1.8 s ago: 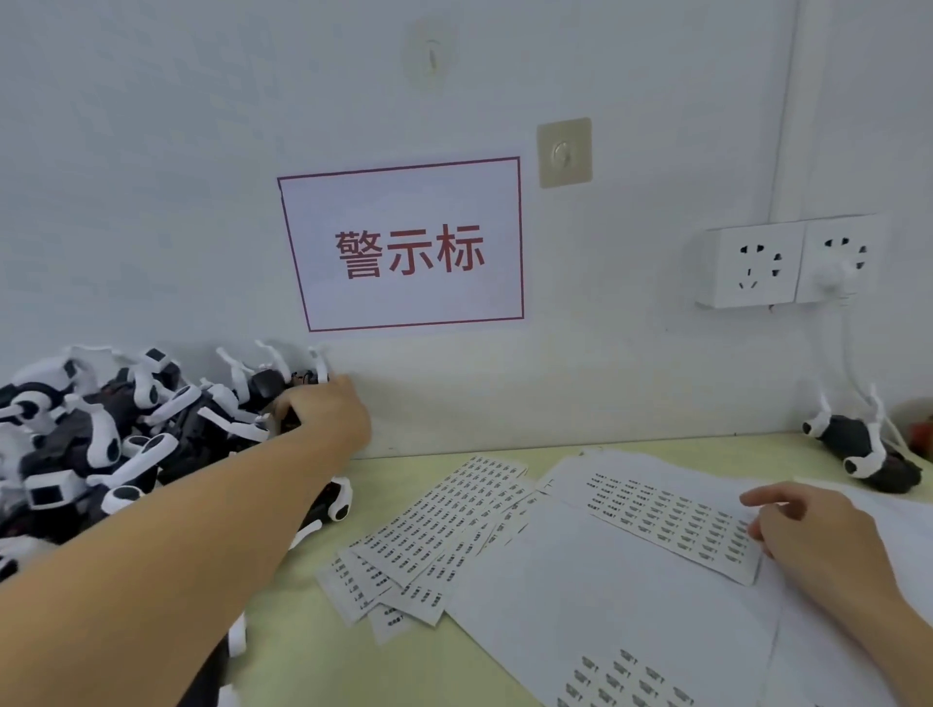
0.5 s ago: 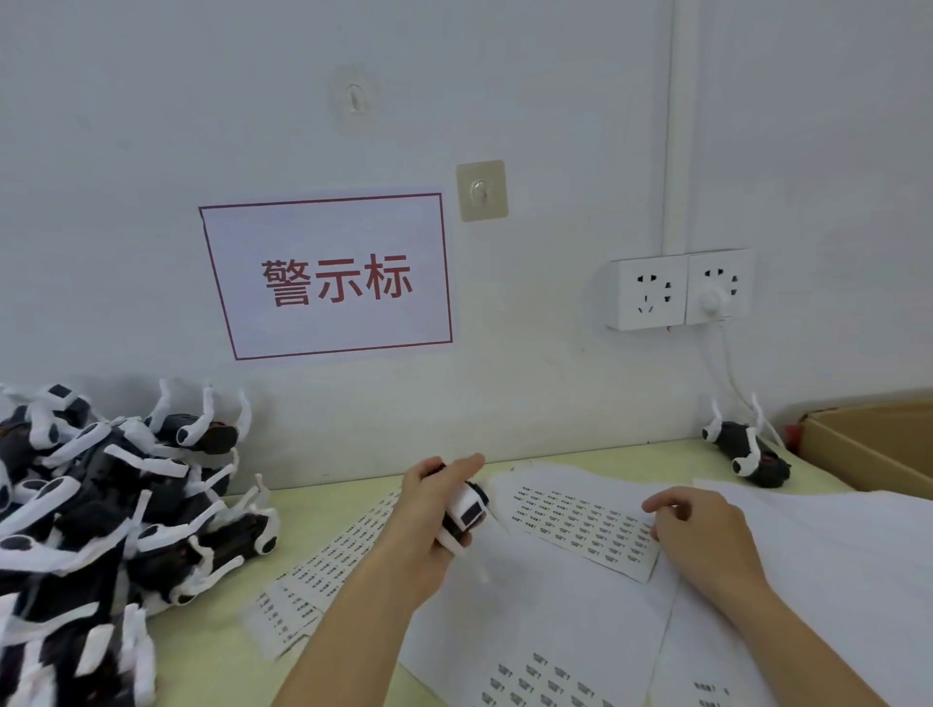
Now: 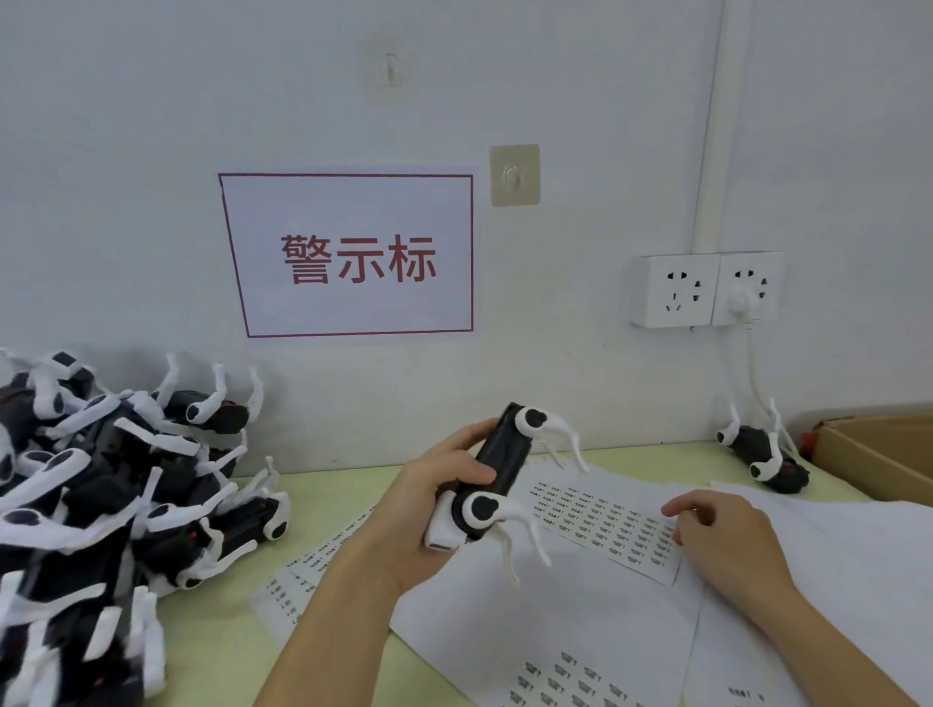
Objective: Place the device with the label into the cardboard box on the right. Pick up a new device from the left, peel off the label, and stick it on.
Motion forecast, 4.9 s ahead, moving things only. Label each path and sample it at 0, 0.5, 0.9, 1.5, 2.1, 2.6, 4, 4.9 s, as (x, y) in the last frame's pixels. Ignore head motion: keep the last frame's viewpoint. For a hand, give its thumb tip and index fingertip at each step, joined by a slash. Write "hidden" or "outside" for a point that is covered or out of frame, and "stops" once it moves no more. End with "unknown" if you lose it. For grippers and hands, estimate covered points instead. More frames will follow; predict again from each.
black and white toy robot dog: (491, 469) (449, 486) (417, 507) stops
white sheet of small labels: (598, 523) (598, 523) (598, 523) (584, 531) (551, 486) (561, 484) (551, 492) (569, 492)
left hand: (494, 490)/(521, 433) (430, 494)/(460, 457) (595, 491)/(585, 449) (657, 578)/(625, 561) (584, 508)/(615, 523) (581, 513)/(589, 502) (588, 523)/(593, 535) (533, 505)/(544, 512)
right hand: (692, 521)/(659, 514) (692, 520)/(659, 514) (691, 513)/(659, 505) (700, 501)/(668, 494) (588, 501)/(574, 521) (595, 510)/(590, 517) (590, 528)/(587, 543) (621, 507)/(630, 525)

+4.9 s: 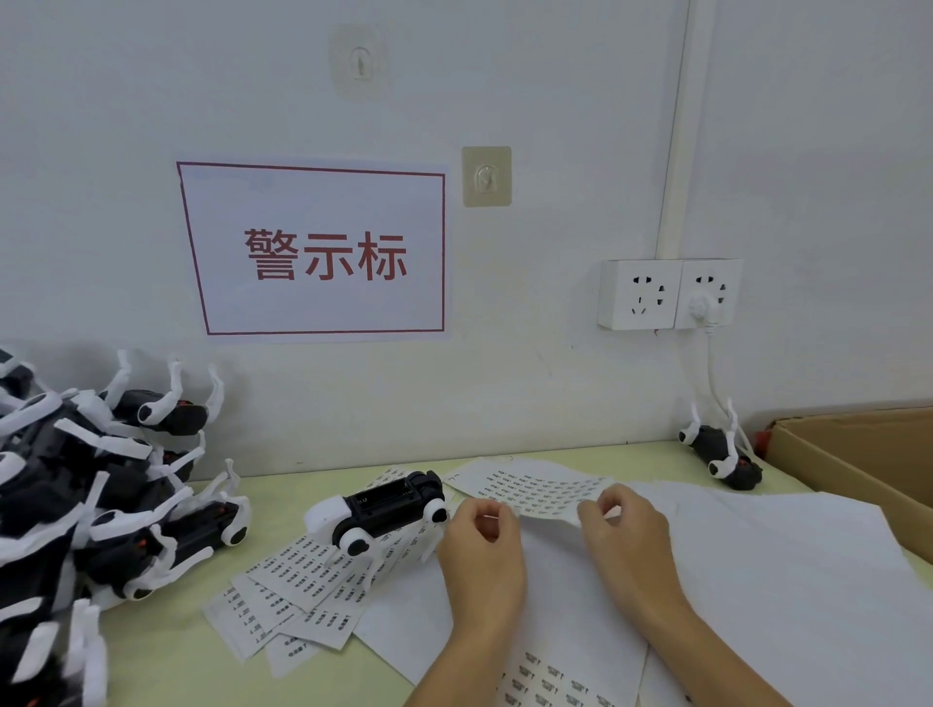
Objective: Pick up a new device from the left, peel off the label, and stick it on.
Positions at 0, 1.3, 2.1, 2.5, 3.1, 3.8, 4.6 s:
black and white toy robot dog: (383, 509) (383, 509) (404, 479) (467, 462) (502, 458) (510, 464) (508, 465)
white sheet of small labels: (534, 491) (531, 536) stops
left hand: (500, 505)/(511, 512) (524, 504)/(531, 450) (406, 499)/(387, 481) (501, 465)/(474, 390) (538, 465)/(528, 382) (550, 468)/(549, 386) (532, 453)/(545, 384)
right hand: (586, 505)/(595, 523) (567, 502)/(547, 495) (536, 506)/(538, 509) (555, 424)/(556, 432) (538, 419)/(543, 424) (533, 431)/(530, 439) (531, 428)/(530, 434)

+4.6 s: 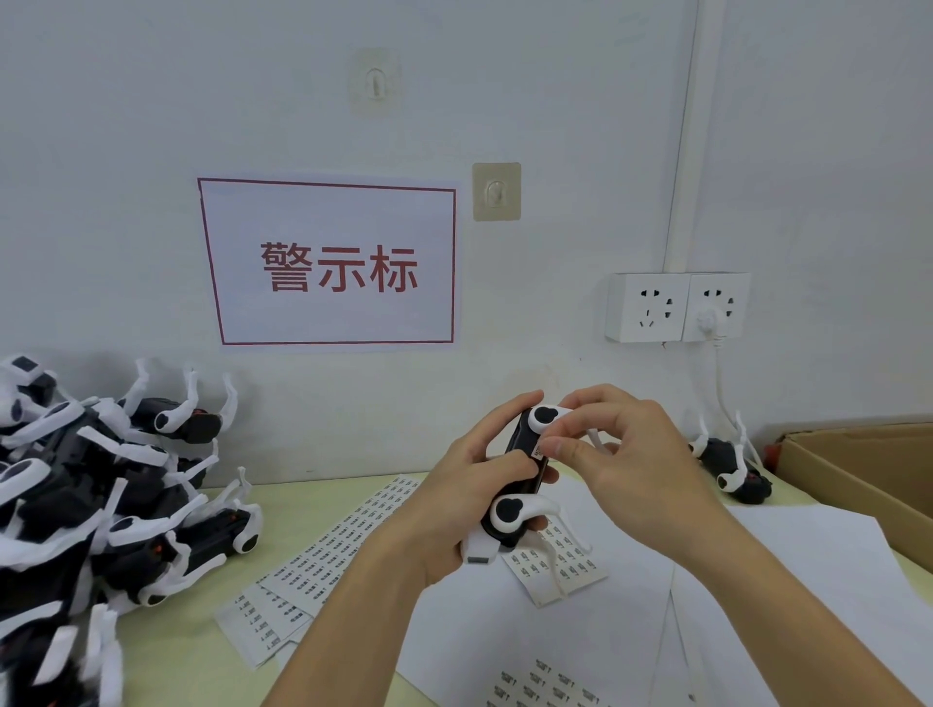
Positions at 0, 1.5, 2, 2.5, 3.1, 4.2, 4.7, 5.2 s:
black and white toy robot dog: (518, 477) (518, 470) (516, 466) (517, 465) (522, 472) (520, 477) (536, 450) (498, 408)
left hand: (541, 466)/(554, 397) (535, 451)/(547, 396) (532, 448)/(547, 389) (529, 445)/(544, 387) (534, 469)/(555, 391) (531, 464)/(548, 391) (551, 479)/(517, 436) (470, 411)/(455, 394)
right hand: (541, 440)/(540, 447) (538, 438)/(531, 442) (538, 436)/(536, 434) (551, 426)/(574, 397) (553, 452)/(534, 436) (553, 421)/(534, 432) (583, 411)/(567, 415) (521, 449)/(546, 389)

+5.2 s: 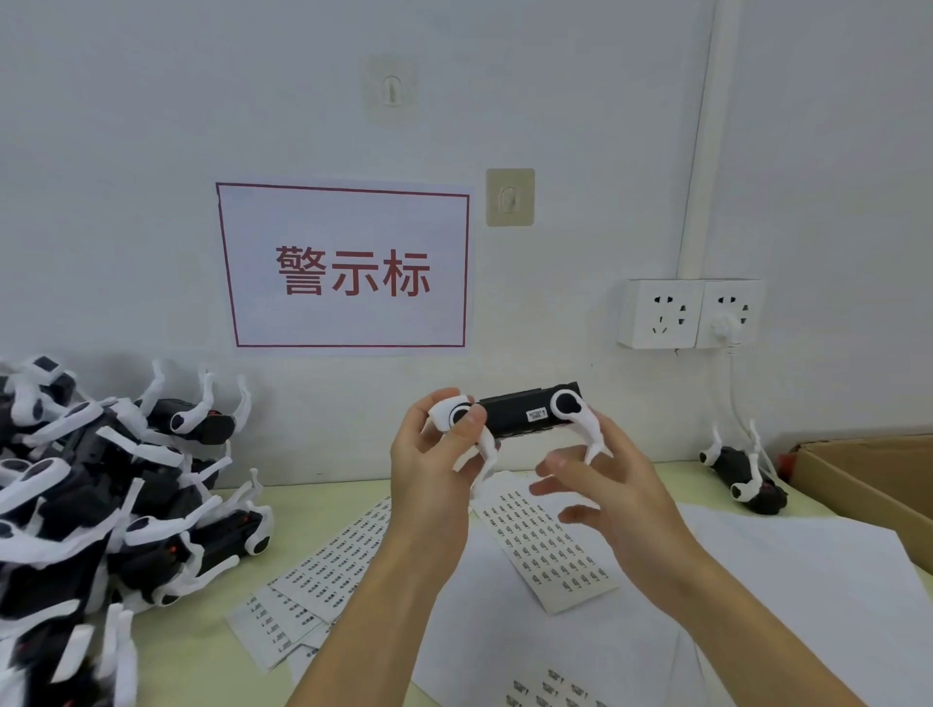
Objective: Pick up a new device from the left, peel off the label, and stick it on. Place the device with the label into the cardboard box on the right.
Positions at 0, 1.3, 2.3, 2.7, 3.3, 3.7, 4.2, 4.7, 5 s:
black and white toy robot dog: (513, 414) (513, 441) (797, 450) hidden hidden hidden hidden hidden hidden
black and white toy robot dog: (226, 535) (226, 535) (226, 535) (226, 535) (226, 535) (219, 542) (415, 490) (456, 500) (474, 498)
black and white toy robot dog: (150, 566) (150, 566) (150, 566) (150, 566) (150, 566) (150, 566) (325, 507) (375, 509) (414, 510)
left hand: (484, 417)/(468, 399) (466, 458)/(472, 418) (486, 531)/(511, 536) (493, 541)/(521, 547) (324, 467)/(296, 449) (290, 517)/(294, 485) (400, 463)/(400, 444) (404, 457)/(416, 450) (448, 452)/(449, 451)
right hand: (535, 456)/(560, 395) (559, 463)/(545, 424) (828, 467)/(811, 458) (713, 482)/(686, 490) (639, 552)/(629, 565) (642, 547)/(631, 562) stops

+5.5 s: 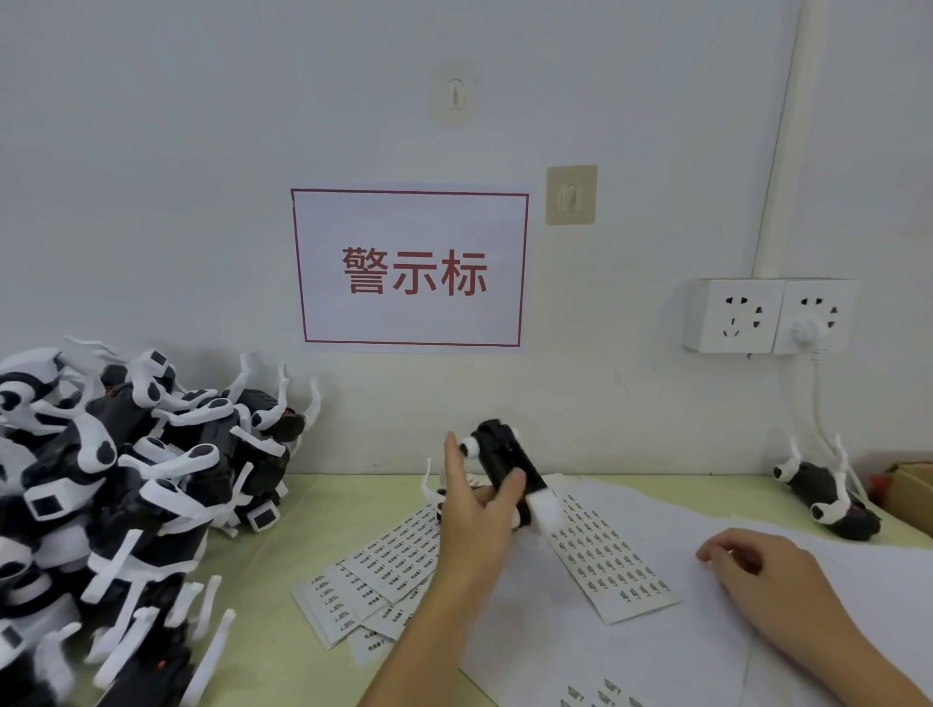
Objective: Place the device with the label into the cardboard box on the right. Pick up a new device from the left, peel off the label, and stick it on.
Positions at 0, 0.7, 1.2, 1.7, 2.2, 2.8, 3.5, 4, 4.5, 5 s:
black and white toy robot dog: (510, 469) (579, 526) (604, 524) (570, 500) (520, 472) (568, 514) (552, 510) (588, 516) stops
white sheet of small labels: (599, 552) (599, 552) (599, 552) (599, 552) (607, 540) (681, 534) (688, 517) (573, 454) (577, 483) (598, 493)
left hand: (518, 470)/(460, 428) (559, 505)/(610, 493) (618, 555)/(588, 498) (586, 532)/(539, 478) (520, 484)/(504, 475) (574, 545)/(535, 487) (563, 518)/(546, 483) (546, 405)/(548, 408) (566, 433)/(563, 407) (586, 440)/(582, 431)
right hand: (714, 559)/(697, 573) (630, 474)/(599, 450) (644, 493)/(633, 493) (610, 563)/(607, 517) (614, 594)/(632, 496) (692, 540)/(709, 503) (701, 523)/(715, 474) (603, 483)/(592, 438) (645, 444)/(629, 462) (657, 425)/(633, 430)

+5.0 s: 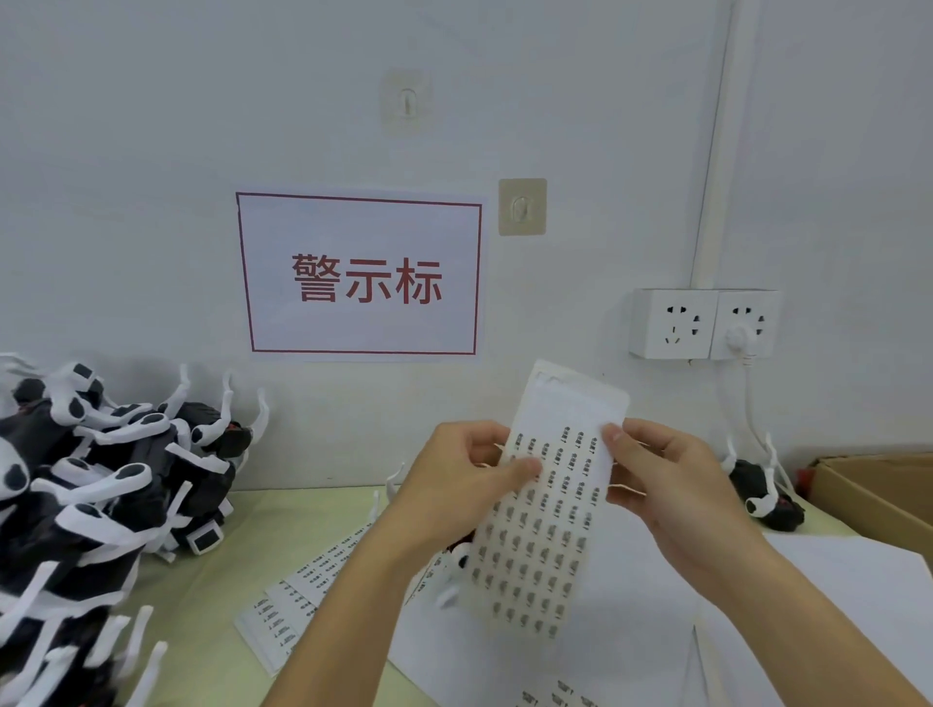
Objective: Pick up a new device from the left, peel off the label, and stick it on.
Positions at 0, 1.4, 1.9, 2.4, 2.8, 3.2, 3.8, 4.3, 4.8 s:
white sheet of small labels: (548, 499) (549, 446) (582, 444) (585, 461) (583, 457) (580, 460) (568, 456) (656, 481) (645, 551)
left hand: (536, 447)/(533, 438) (434, 390)/(400, 395) (566, 442)/(574, 448) (560, 451)/(558, 465) (555, 456)/(561, 468) (554, 459)/(567, 474) (534, 443)/(545, 452) (489, 432)/(502, 434) (527, 442)/(529, 456)
right hand: (604, 430)/(581, 435) (584, 453)/(579, 460) (576, 455)/(567, 465) (565, 463)/(558, 494) (566, 464)/(560, 493) (567, 475)/(570, 502) (576, 465)/(569, 476) (710, 513)/(714, 531) (571, 475)/(556, 499)

